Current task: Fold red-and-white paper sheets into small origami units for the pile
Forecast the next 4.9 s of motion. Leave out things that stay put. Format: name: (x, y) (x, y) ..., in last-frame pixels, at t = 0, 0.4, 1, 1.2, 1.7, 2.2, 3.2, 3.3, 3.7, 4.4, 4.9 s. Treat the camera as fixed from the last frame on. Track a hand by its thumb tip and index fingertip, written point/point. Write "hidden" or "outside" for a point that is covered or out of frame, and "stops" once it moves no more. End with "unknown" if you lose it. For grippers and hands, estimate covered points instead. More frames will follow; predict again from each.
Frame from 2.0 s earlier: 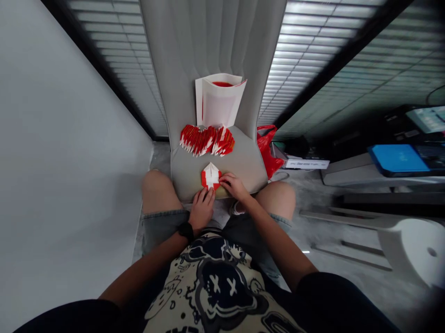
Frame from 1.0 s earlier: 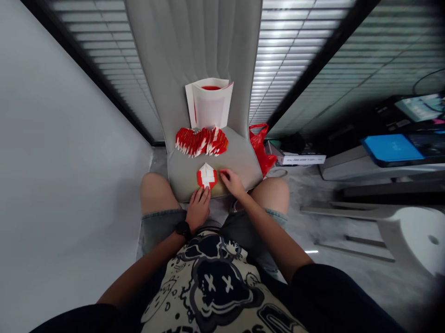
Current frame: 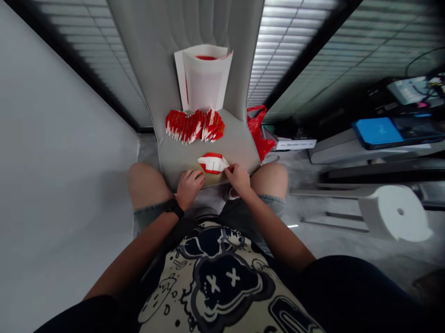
red, white and gold origami paper: (213, 164) (211, 163) (213, 162) (213, 162) (215, 174) (214, 175) (215, 172) (215, 171) (215, 176) (215, 176) (214, 172)
left hand: (203, 179)/(205, 177) (203, 164)/(201, 160) (202, 163)/(202, 161) (205, 174)/(206, 163) (208, 188)/(209, 177) (206, 187)/(211, 180) (209, 180)/(211, 176) (209, 179)/(211, 175) (209, 185)/(214, 179) (209, 186)/(215, 177) (209, 179)/(210, 176)
right hand: (227, 167)/(229, 168) (222, 165)/(219, 161) (221, 169)/(217, 165) (217, 180)/(217, 168) (221, 184)/(217, 178) (224, 181)/(219, 177) (224, 177)/(220, 175) (224, 176)/(221, 174) (224, 181)/(217, 177) (224, 183)/(216, 177) (223, 176)/(220, 174)

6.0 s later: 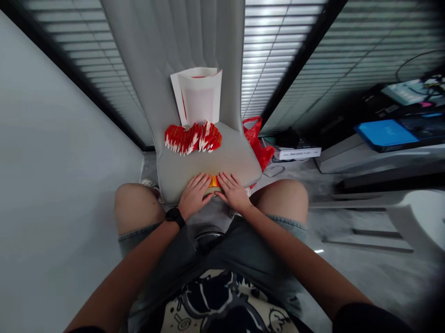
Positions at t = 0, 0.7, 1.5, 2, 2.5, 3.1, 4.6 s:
left hand: (212, 193)/(213, 179) (213, 192)/(213, 188) (212, 187)/(210, 186) (212, 184)/(209, 184) (211, 182)/(208, 183) (207, 179)/(208, 182) (206, 177)/(205, 177)
right hand: (216, 192)/(216, 177) (221, 188)/(219, 186) (216, 183)/(214, 183) (215, 183)/(214, 183) (213, 183)/(213, 184) (212, 185)/(213, 185) (211, 179)/(211, 180)

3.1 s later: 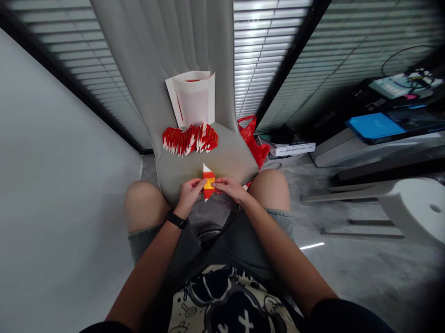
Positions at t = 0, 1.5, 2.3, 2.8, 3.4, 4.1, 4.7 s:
left hand: (207, 180)/(207, 182) (205, 177)/(205, 178) (202, 174)/(203, 173) (200, 173)/(202, 172) (199, 172)/(203, 171) (195, 172)/(198, 168) (201, 180)/(201, 177)

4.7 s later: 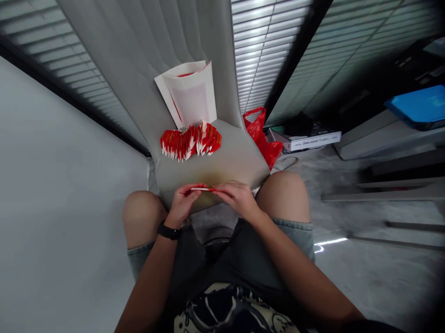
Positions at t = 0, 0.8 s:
red, white and gold origami paper: (204, 189) (216, 190)
left hand: (201, 191)/(201, 186) (211, 189)/(213, 184)
right hand: (214, 194)/(210, 191) (218, 184)/(219, 182)

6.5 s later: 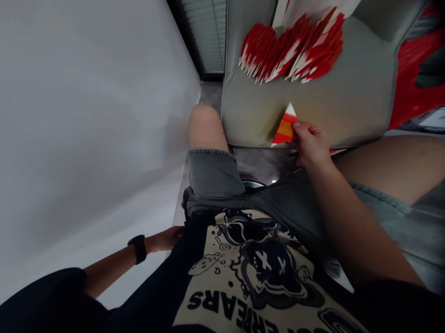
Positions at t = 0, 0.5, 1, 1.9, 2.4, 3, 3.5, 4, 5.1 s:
red, white and gold origami paper: (286, 128) (286, 128) (286, 129) (290, 127) (289, 127) (292, 124) (301, 107) (297, 104) (288, 111)
right hand: (294, 122)/(297, 130) (294, 123)/(297, 131) (294, 123)/(297, 132) (296, 117)/(295, 129) (295, 118)/(296, 130) (300, 117)/(294, 130) (311, 101)/(303, 109) (302, 105)/(293, 113) (285, 131)/(280, 133)

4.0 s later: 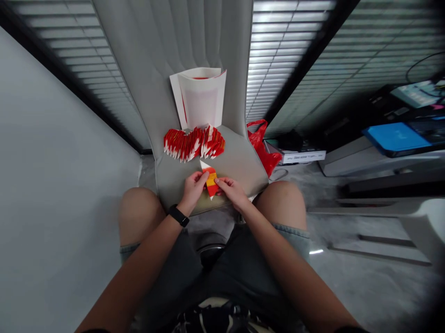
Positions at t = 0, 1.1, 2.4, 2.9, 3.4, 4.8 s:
red, white and gold origami paper: (211, 180) (206, 187) (244, 178) (229, 147) (224, 143) (221, 144)
left hand: (209, 171)/(207, 178) (208, 186)/(207, 186) (194, 174)/(194, 174) (189, 171)/(187, 170) (189, 171)/(188, 171) (191, 173)/(191, 172)
right hand: (214, 179)/(213, 183) (211, 202)/(210, 201) (245, 178)/(243, 178) (234, 148)/(234, 147) (225, 143)/(226, 146) unknown

